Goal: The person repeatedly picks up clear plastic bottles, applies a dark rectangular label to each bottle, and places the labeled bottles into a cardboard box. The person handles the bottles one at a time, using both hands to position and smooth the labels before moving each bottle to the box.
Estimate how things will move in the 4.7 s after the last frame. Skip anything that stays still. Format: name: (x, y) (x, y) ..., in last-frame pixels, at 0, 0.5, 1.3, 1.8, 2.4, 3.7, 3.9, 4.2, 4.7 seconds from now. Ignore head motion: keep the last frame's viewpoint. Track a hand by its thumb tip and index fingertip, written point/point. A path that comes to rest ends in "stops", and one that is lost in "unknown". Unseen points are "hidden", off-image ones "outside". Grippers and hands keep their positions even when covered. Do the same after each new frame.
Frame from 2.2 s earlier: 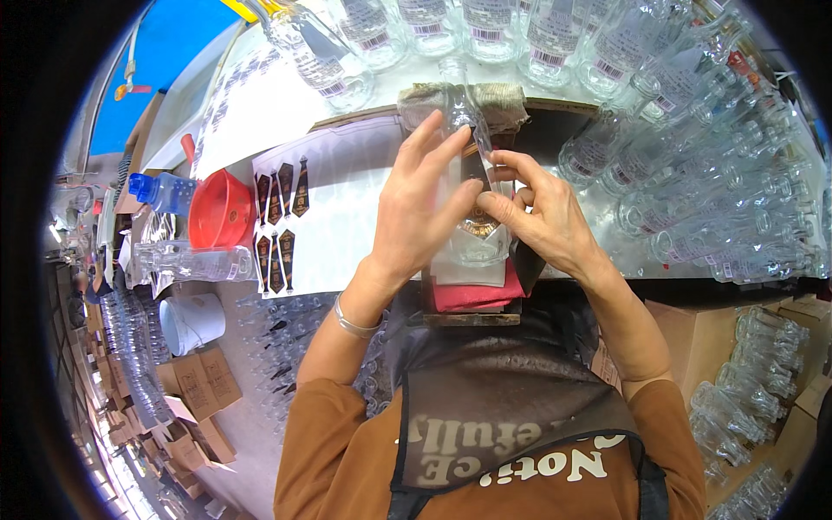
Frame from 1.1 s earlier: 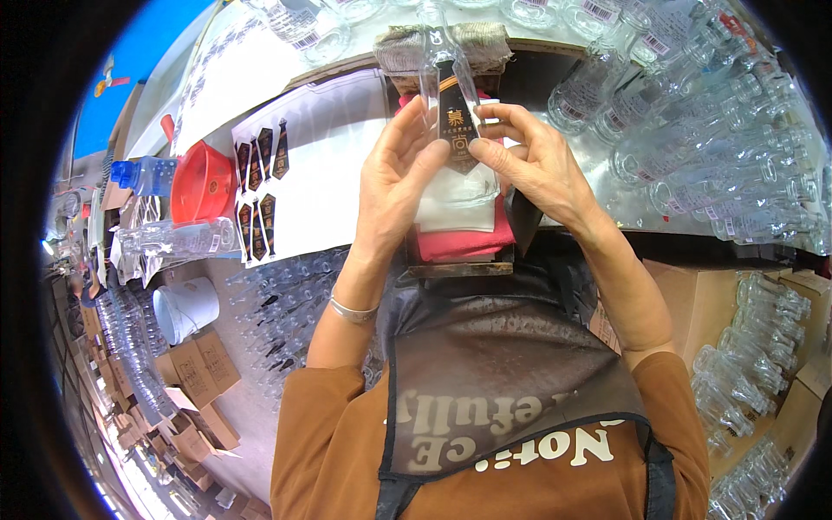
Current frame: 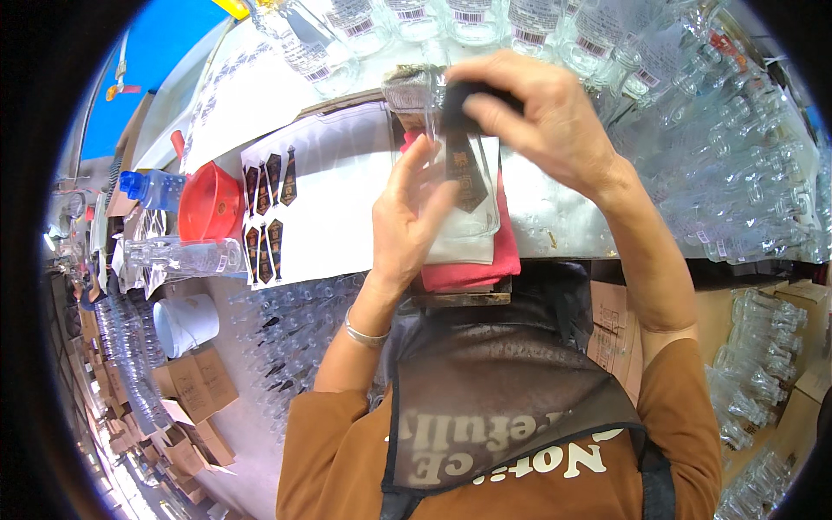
black squeegee card: (473, 107) (472, 99) (510, 174) (509, 165) (519, 184) (526, 215) stops
left hand: (453, 185)/(423, 138) (390, 127)/(408, 114) (425, 99)/(438, 116) (425, 98)/(441, 112) (431, 106)/(448, 115) (434, 127)/(452, 124) stops
right hand: (478, 104)/(460, 77) (478, 100)/(468, 76) (452, 95)/(476, 133) (449, 89)/(473, 126) (459, 110)/(470, 127) (468, 142)/(479, 143) (466, 143)/(480, 143) (465, 145)/(479, 143) (462, 150)/(480, 144)

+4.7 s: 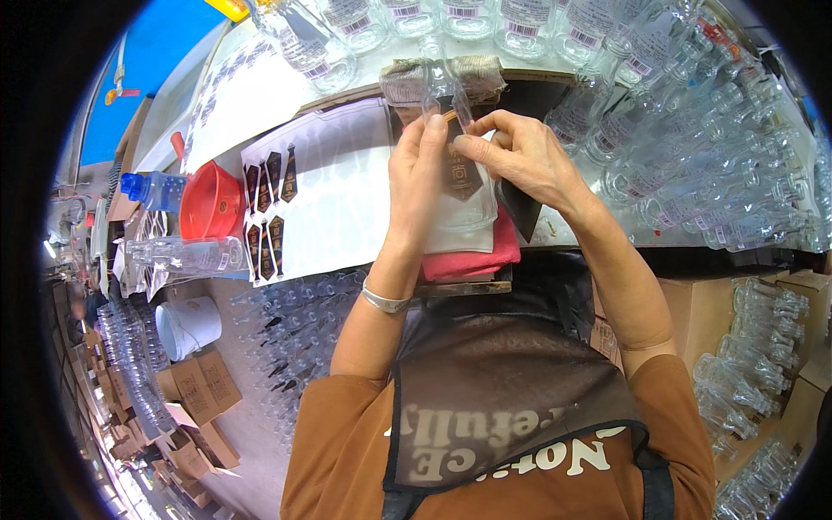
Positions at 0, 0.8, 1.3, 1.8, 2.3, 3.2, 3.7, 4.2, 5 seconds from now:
black squeegee card: (521, 211) (530, 233) (540, 208) (459, 64) (481, 180) (473, 72) (447, 72) (462, 121) (480, 93)
left hand: (435, 119)/(449, 116) (442, 172)/(428, 136) (447, 175)/(426, 137) (451, 178)/(424, 139) (390, 101)/(408, 105) (447, 106)/(430, 103) (449, 104)/(430, 100) (392, 101)/(418, 109) (418, 83)/(435, 102)
right hand: (460, 141)/(477, 136) (474, 174)/(484, 156) (509, 132)/(500, 137) (466, 72)/(444, 50) (497, 179)/(469, 154) (480, 57)/(464, 41) (456, 50)/(440, 34) (472, 127)/(451, 114) (493, 82)/(484, 60)

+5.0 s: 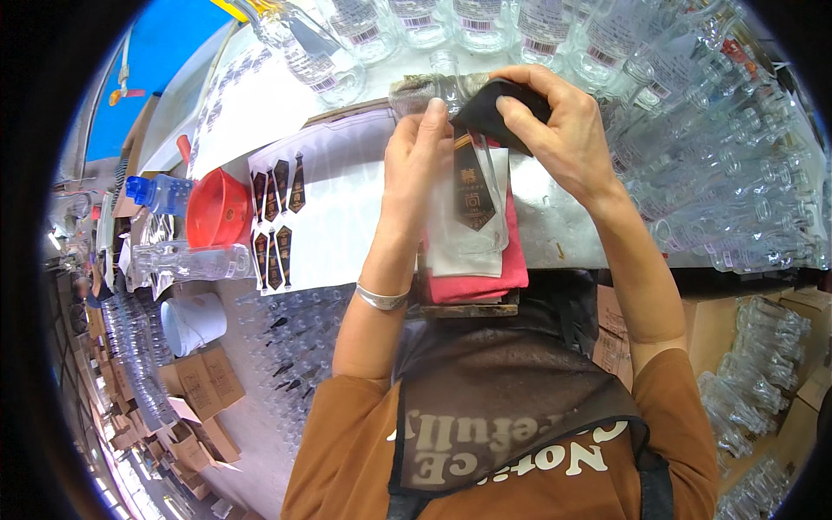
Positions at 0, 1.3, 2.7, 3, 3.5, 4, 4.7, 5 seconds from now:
clear bottle: (469, 169) (472, 167) (471, 154) (479, 161) (491, 166) (491, 166) (477, 164) (472, 162)
black squeegee card: (494, 114) (457, 137) (551, 271) (558, 267) (570, 259) (576, 260) (524, 237) (527, 238)
clear barcode label: hidden hidden hidden hidden hidden (221, 143) (265, 144) (455, 128)
left hand: (429, 99)/(446, 117) (401, 127)/(421, 128) (489, 244)/(428, 167) (481, 255)/(431, 182) (245, 109)/(215, 114) (251, 133)/(228, 124) (257, 155)/(266, 143) (449, 201)/(447, 141)
right hand: (508, 104)/(499, 79) (475, 150)/(457, 132) (519, 212)/(507, 200) (519, 231)/(521, 201) (555, 206)/(559, 186) (567, 203)/(569, 186) (505, 255)/(516, 185) (503, 249)/(508, 185)

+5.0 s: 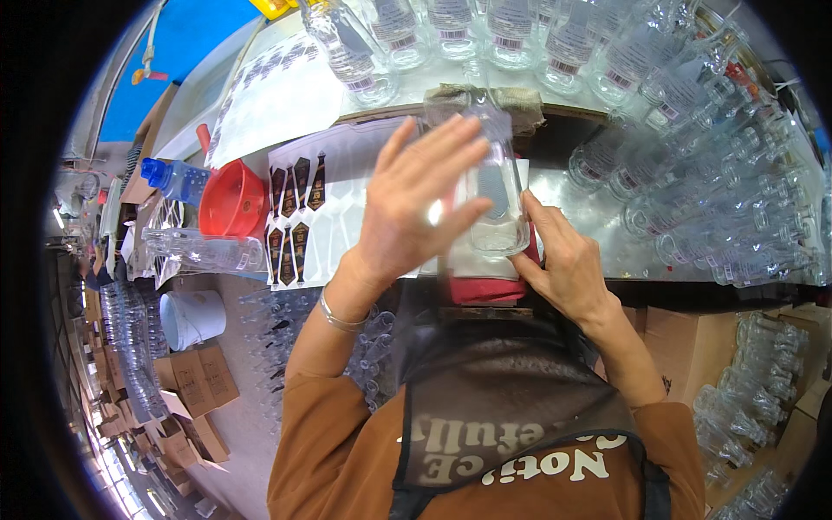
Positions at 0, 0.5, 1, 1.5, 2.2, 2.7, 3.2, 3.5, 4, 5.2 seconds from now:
black squeegee card: (543, 245) (548, 247) (553, 249) (538, 251) (543, 250) (533, 160) (472, 224) (455, 249) (511, 140) (523, 197)
clear barcode label: (486, 135) (490, 177) (487, 178) (485, 177) (486, 180) (494, 184) (499, 175) (503, 167) (503, 186) (494, 186)
left hand: (475, 203)/(479, 145) (491, 202)/(490, 151) (479, 190)/(474, 143) (487, 202)/(481, 152) (488, 206)/(480, 153) (490, 207)/(483, 154) (497, 253)/(442, 165) (506, 253)/(426, 166) (496, 257)/(422, 173) (489, 257)/(428, 176)
right hand: (520, 255)/(528, 194) (514, 254)/(526, 191) (518, 191)/(521, 164) (500, 191)/(507, 157) (507, 189)/(506, 158) (545, 154)/(540, 129) (498, 236)/(474, 231) (483, 207)/(468, 198) (495, 161)/(493, 147) (519, 211)/(502, 200)

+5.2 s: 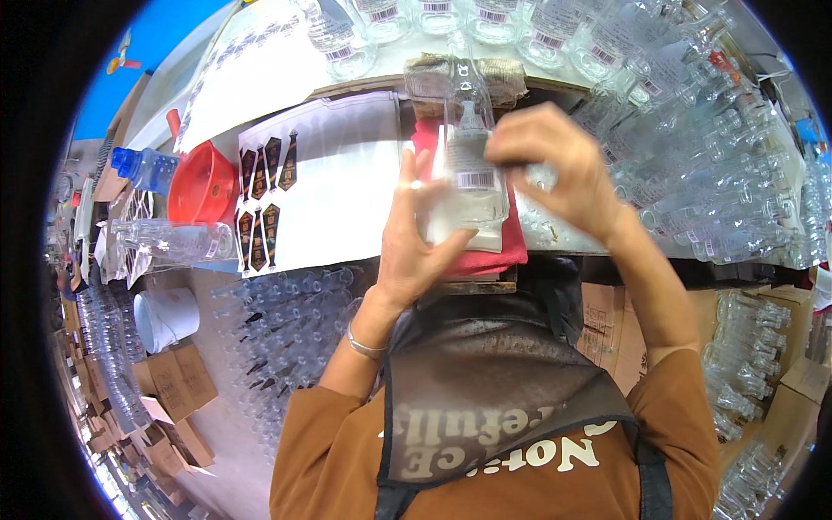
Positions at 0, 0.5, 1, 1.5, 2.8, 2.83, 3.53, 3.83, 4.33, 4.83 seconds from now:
clear bottle: (472, 146) (476, 146) (469, 128) (482, 196) (741, 316) (741, 316) (745, 322) hidden hidden hidden
clear bottle: hidden hidden hidden hidden hidden hidden (708, 406) (699, 350) (467, 151) (472, 146)
black squeegee card: (510, 162) (502, 201) (504, 179) (565, 266) (735, 325) (735, 326) (707, 406) (720, 396) (519, 263) (544, 270)
clear barcode label: (472, 160) (478, 160) (472, 138) hidden (729, 315) (730, 316) (734, 322) hidden hidden hidden
left hand: (469, 231)/(406, 147) (475, 230)/(410, 149) (458, 125)/(431, 101) (506, 215)/(463, 119) (573, 241)/(587, 201) (572, 241)/(587, 202) (565, 251)/(585, 213) (584, 303)/(610, 230) (453, 147)/(451, 129) (398, 171)/(357, 137)
right hand: (504, 177)/(488, 165) (508, 183)/(497, 157) (523, 188)/(507, 169) (541, 188)/(544, 130) (762, 302)/(766, 310) (762, 301)/(766, 309) (738, 382)/(739, 385) (726, 350)/(735, 334) (496, 209)/(501, 156) (524, 219)/(525, 186)

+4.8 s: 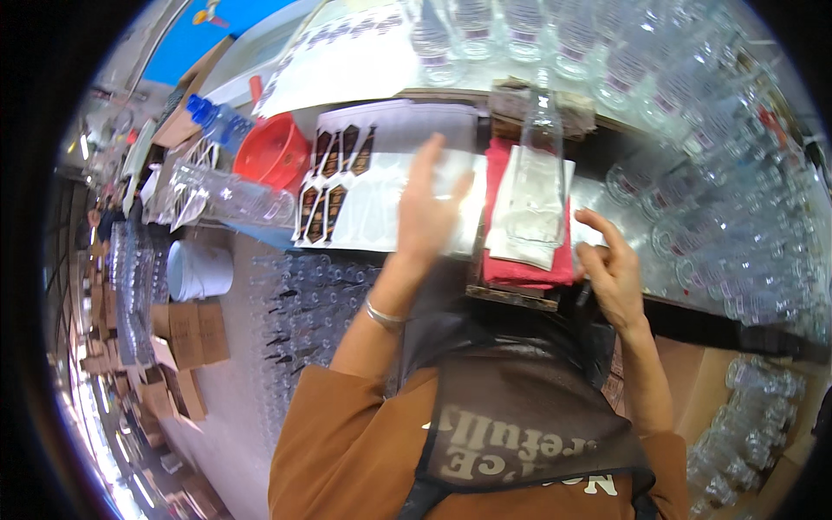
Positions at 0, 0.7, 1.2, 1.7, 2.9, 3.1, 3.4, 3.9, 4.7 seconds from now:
black squeegee card: (585, 296) (595, 290) (602, 299) (605, 296) (582, 218) (584, 269) (581, 284) (573, 281) (595, 216)
dark tie-shaped label: (363, 155) (373, 154) (395, 226) (557, 159) (540, 184) (541, 178) (537, 180) (538, 182) (547, 190)
left hand: (469, 179)/(436, 140) (402, 190)/(377, 169) (395, 249)/(396, 240) (549, 204)/(556, 191) (527, 179)/(509, 139) (528, 200)/(507, 149) (525, 204)/(510, 154) (524, 198)/(513, 156) (541, 175)/(540, 125)
right hand: (576, 245)/(581, 216) (596, 249)/(591, 229) (598, 254)/(595, 239) (601, 244)/(597, 229) (561, 131)/(551, 139) (554, 190)/(556, 172) (554, 211)/(556, 179) (547, 208)/(557, 178) (609, 205)/(600, 193)

